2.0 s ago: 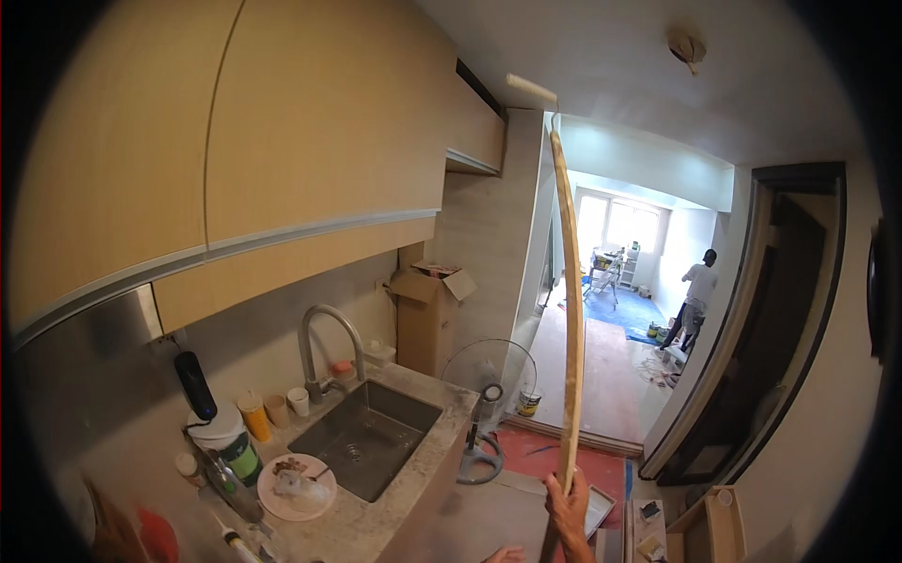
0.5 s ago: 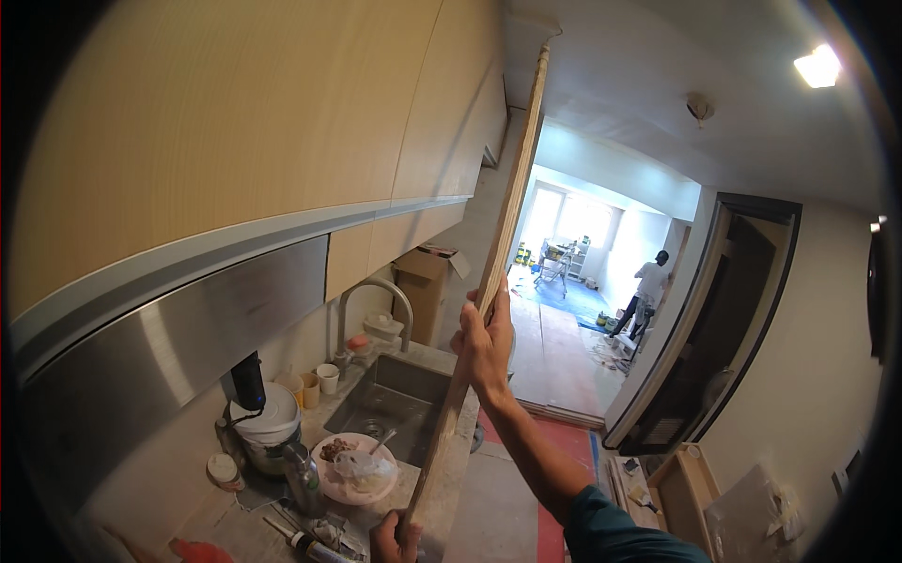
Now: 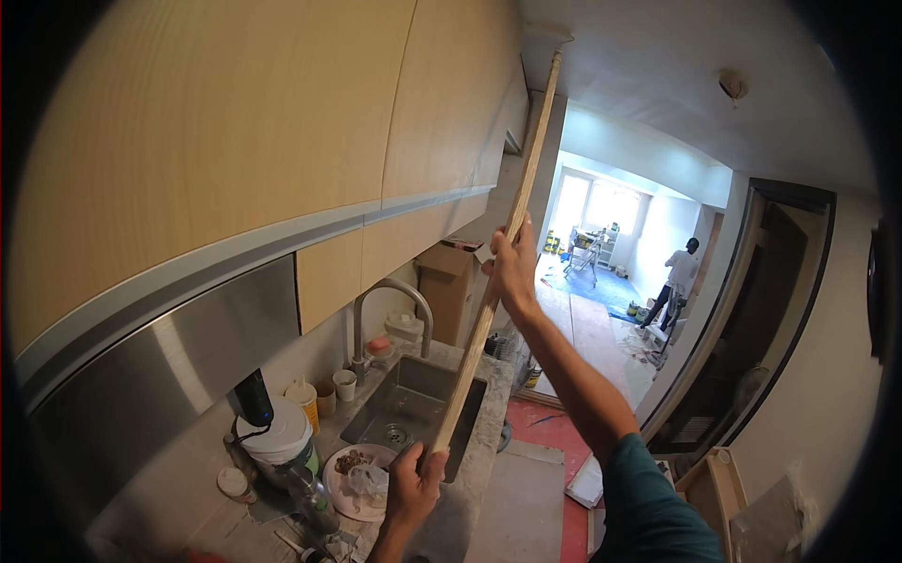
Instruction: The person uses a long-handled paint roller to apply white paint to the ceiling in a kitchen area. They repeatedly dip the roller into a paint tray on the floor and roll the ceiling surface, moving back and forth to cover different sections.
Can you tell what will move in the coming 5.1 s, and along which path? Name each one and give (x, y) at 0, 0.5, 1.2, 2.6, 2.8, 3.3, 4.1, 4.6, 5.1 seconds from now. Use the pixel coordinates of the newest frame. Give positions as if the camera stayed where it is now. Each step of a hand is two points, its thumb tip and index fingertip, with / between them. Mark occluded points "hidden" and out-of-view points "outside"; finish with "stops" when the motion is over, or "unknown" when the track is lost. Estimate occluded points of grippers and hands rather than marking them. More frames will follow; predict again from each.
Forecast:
paint roller on long wooden pole: (516, 222) (533, 191) (521, 249) (549, 212) (565, 192) (585, 249) (578, 305) (552, 290) (515, 244)
left hand: (444, 451)/(442, 462) (488, 372)/(480, 388) outside (498, 433)/(486, 426) (539, 389)/(525, 378) (529, 503)/(513, 483) outside outside (414, 547)/(414, 547)
right hand: (496, 234)/(506, 215) (521, 188)/(523, 185) (468, 348)/(471, 336) (536, 206)/(534, 208) (556, 185)/(554, 190) (574, 254)/(569, 248) (506, 459)/(542, 401) (494, 418)/(497, 395) (484, 291)/(485, 285)

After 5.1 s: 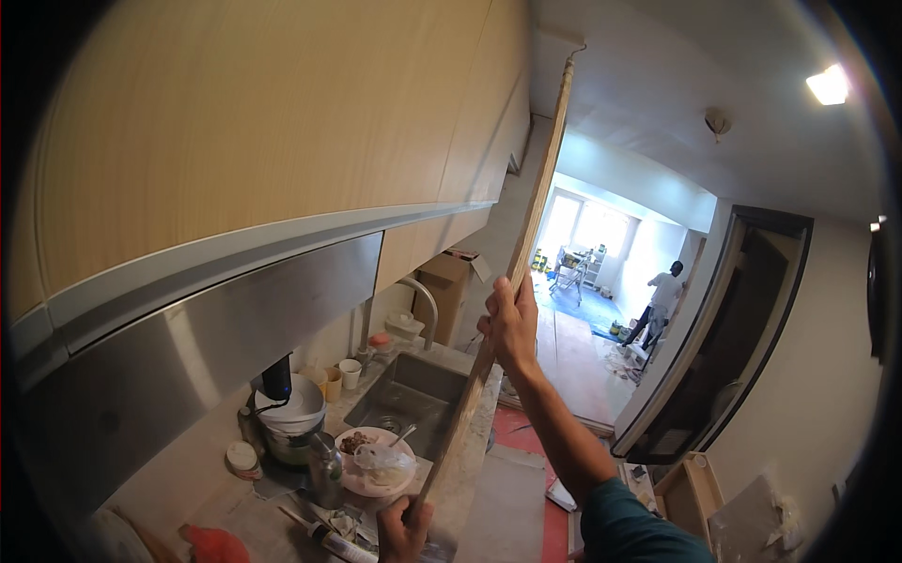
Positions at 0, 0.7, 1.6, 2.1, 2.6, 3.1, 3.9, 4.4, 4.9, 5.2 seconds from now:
paint roller on long wooden pole: (527, 246) (542, 192) (536, 196) (529, 244) (524, 213) (512, 265) (506, 254) (508, 279) (501, 263) (496, 297)
left hand: (429, 505)/(424, 510) (517, 331)/(504, 341) (493, 348)/(492, 357) (451, 475)/(447, 468) (454, 415)/(453, 421) (413, 517)/(409, 510) (401, 505)/(398, 504) (402, 536)/(395, 538) (383, 519)/(385, 526) (376, 554)/(372, 553)
right hand: (502, 280)/(502, 276) (538, 177)/(537, 183) (532, 186)/(531, 192) (517, 250)/(515, 249) (514, 212)/(513, 216) (487, 295)/(487, 289) (477, 281)/(476, 274) (473, 330)/(480, 311) (468, 307)/(480, 281) (450, 369)/(475, 328)

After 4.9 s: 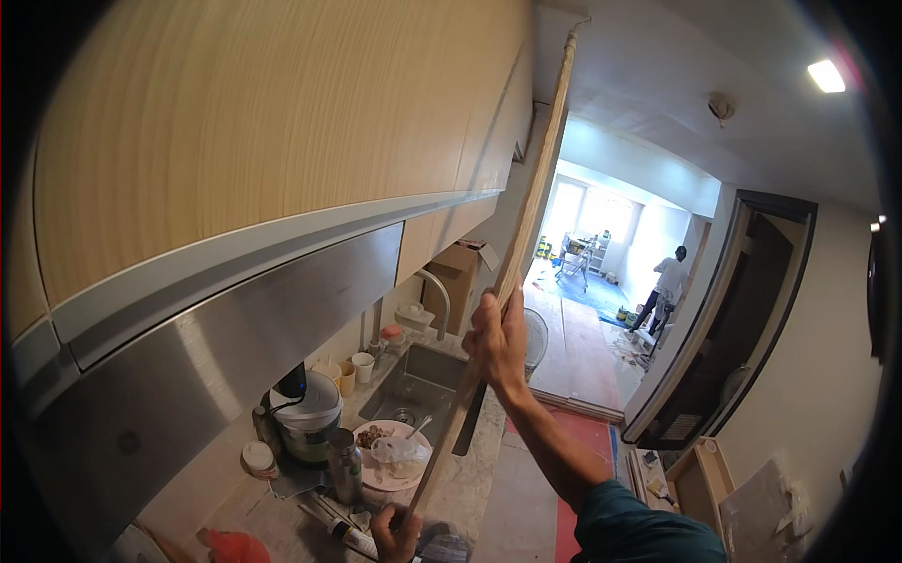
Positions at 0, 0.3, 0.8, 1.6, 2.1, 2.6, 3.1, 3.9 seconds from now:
paint roller on long wooden pole: (517, 251) (513, 284) (528, 260) (527, 281) (577, 298) (593, 256) (605, 311) (656, 423)
left hand: (404, 513)/(405, 520) (397, 549)/(393, 547) (414, 537)/(406, 542) (406, 548)/(407, 555) (434, 543)/(436, 555) (509, 485)/(500, 483) (530, 529)/(526, 516) (633, 531)/(630, 534)
right hand: (488, 295)/(498, 269) (474, 359)/(496, 316) (490, 333)/(507, 302) (491, 367)/(517, 325) (550, 363)/(559, 335) (577, 253)/(575, 242) (592, 348)/(589, 355) (649, 546)/(648, 552)

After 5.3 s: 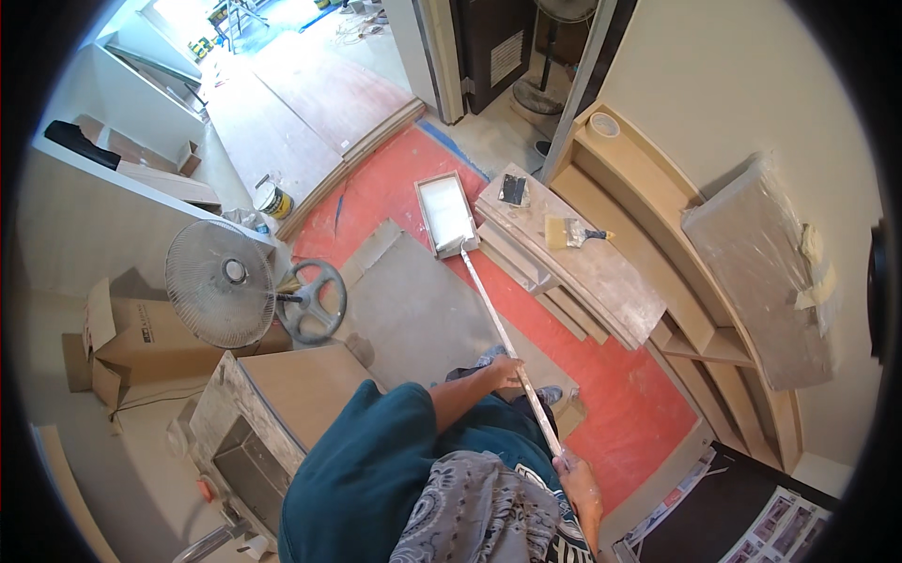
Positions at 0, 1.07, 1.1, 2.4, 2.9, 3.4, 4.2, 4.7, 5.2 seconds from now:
paint roller on long wooden pole: (503, 335) (489, 307) (488, 306) (477, 283) (488, 310) (481, 288) (480, 288) (498, 328) (495, 324)
left hand: (522, 360)/(521, 361) (485, 323)/(482, 324) (479, 326)/(475, 327) (425, 351)/(417, 348) (419, 360)/(411, 358) (427, 349)/(420, 346) (438, 345)/(430, 340) (429, 353)/(421, 348) (442, 344)/(435, 339)
right hand: (557, 457)/(561, 443) (525, 414)/(535, 388) (525, 412)/(534, 387) (510, 381)/(517, 356) (536, 427)/(541, 398) (520, 395)/(526, 366) (517, 395)/(524, 364) (546, 457)/(551, 422) (538, 436)/(538, 401)

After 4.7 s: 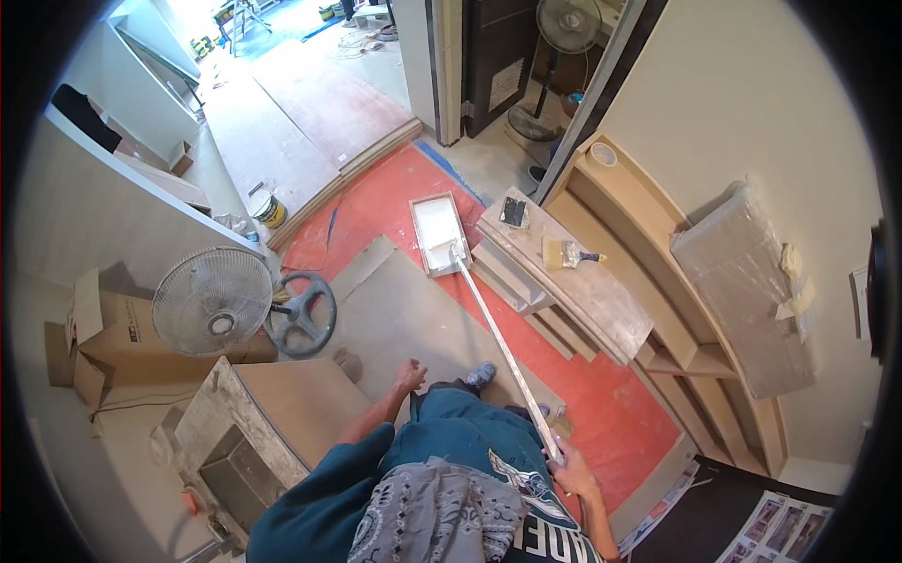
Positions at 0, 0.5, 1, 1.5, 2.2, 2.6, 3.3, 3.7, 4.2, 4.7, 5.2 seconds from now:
paint roller on long wooden pole: (502, 342) (500, 338) (500, 332) (501, 333) (505, 339) (512, 341) (560, 369) (512, 238) (692, 56) (805, 99) (834, 147)
left hand: (427, 368)/(417, 363) (440, 359)/(432, 355) (466, 346)/(461, 345) (489, 356)/(487, 359) (506, 356)/(509, 362) (509, 347)/(511, 354) (529, 327)/(530, 337) (569, 274)/(571, 295) (763, 208)/(738, 176) (840, 269)/(836, 214) (832, 260)/(828, 203)
right hand: (550, 465)/(553, 431) (543, 444)/(543, 411) (539, 438)/(536, 409) (542, 444)/(540, 415) (549, 449)/(547, 421) (568, 458)/(564, 437) (668, 466)/(668, 450) (663, 413)/(662, 396) (686, 349)/(681, 329) (714, 344)/(709, 326) (755, 324)/(751, 302)

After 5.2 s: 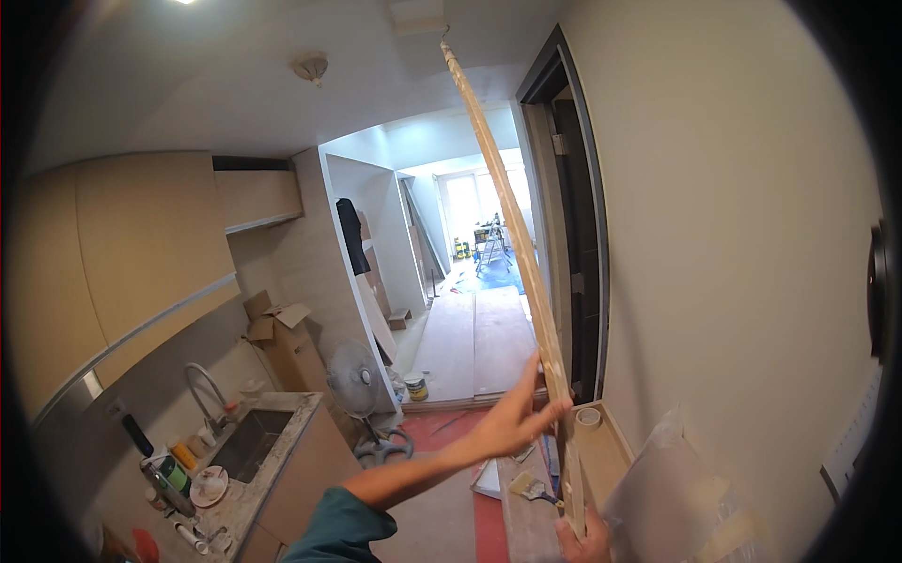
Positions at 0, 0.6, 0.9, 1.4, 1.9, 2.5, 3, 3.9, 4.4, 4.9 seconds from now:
paint roller on long wooden pole: (537, 296) (490, 237) (476, 225) (508, 276) (533, 309) (546, 303) (498, 280) (467, 244) (453, 240) (474, 297)
left hand: (569, 400)/(552, 346) (504, 258)/(503, 247) (487, 238)/(488, 238) (519, 323)/(525, 321) (550, 444)/(563, 412) (559, 476)/(572, 440) (515, 343)/(517, 337) (479, 250)/(476, 262) (467, 244)/(466, 259) (488, 348)/(489, 344)
right hand: (558, 524)/(567, 504) (513, 374)/(518, 378) (494, 353)/(501, 354) (524, 499)/(534, 487) outside outside/(548, 551) (521, 505)/(527, 495) (488, 400)/(493, 388) (480, 399)/(490, 385) (495, 535)/(505, 525)

